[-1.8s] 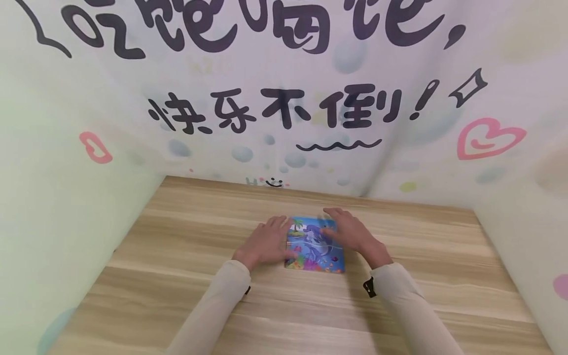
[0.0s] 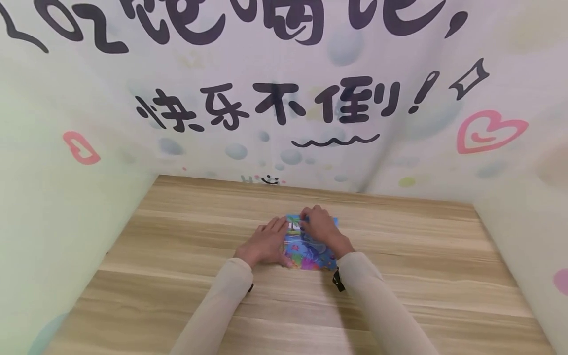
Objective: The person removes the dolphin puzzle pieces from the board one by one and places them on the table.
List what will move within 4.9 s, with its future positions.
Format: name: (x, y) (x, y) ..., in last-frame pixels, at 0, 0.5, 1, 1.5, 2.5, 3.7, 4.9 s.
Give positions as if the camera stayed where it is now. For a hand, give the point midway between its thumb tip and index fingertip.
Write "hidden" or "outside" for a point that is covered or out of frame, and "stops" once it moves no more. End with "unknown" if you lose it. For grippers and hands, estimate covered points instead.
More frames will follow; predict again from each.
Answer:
palm tree puzzle piece: (295, 225) (295, 225) (295, 224) (297, 223) (325, 217) (354, 218) (354, 219)
right hand: (299, 222) (299, 222) (299, 218) (300, 217) (329, 211) (358, 212) (358, 216)

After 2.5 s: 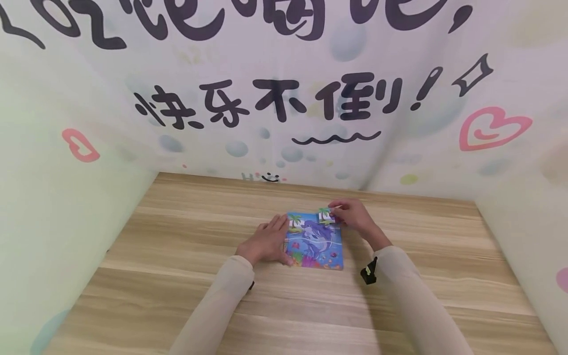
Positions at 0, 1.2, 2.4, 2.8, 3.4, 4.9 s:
palm tree puzzle piece: (326, 215) (355, 216) stops
right hand: (329, 209) (359, 210) (358, 213) (349, 211) (322, 221) (310, 217)

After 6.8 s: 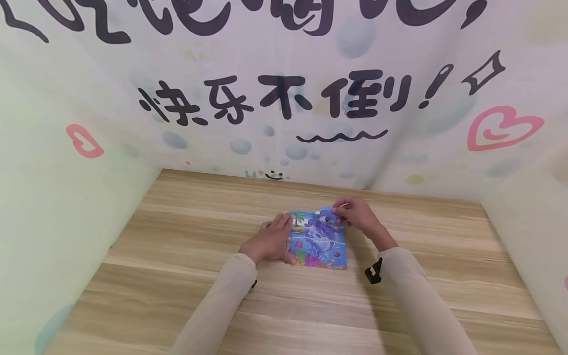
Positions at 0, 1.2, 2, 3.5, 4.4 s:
dolphin head puzzle piece: (328, 214) (372, 215) (381, 219) hidden (382, 220)
right hand: (332, 210) (375, 211) (385, 215) (346, 220) (334, 221)

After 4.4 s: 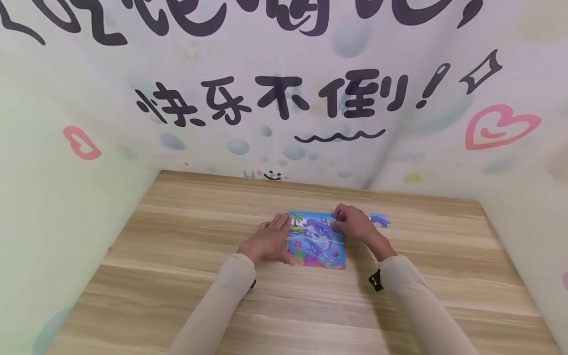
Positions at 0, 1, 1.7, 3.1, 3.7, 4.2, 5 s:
dolphin back and sky puzzle piece: (329, 222) (334, 221) (354, 219) (398, 222) stops
right hand: (332, 221) (338, 216) (358, 213) (400, 216) (402, 217) (400, 220) (399, 220)

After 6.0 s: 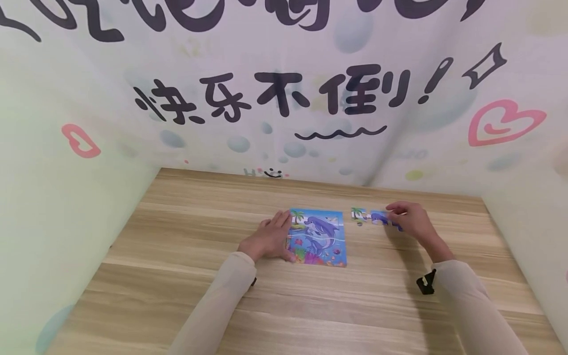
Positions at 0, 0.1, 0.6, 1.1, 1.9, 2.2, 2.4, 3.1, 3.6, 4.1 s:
blue water puzzle piece with red fish: (298, 236) (298, 236) (298, 236) (298, 236) (298, 236) (298, 236) (299, 236) (300, 234) (312, 232) (342, 232)
right hand: (385, 213) (381, 213) (357, 217) (334, 223) (304, 232) (303, 231) (304, 230) (306, 227) (319, 225) (349, 229)

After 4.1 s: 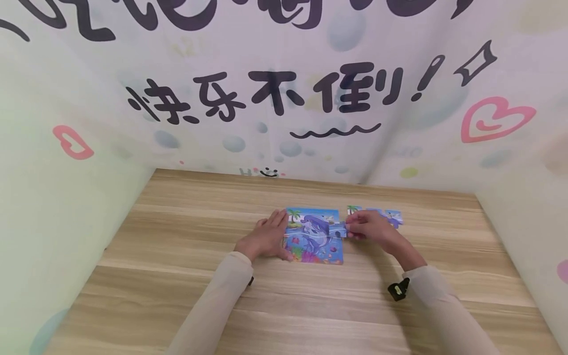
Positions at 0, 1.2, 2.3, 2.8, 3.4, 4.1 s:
blue water puzzle piece with red fish: (338, 230) (356, 232) stops
right hand: (345, 226) (363, 232) (363, 230) (348, 225) (317, 229) (314, 230)

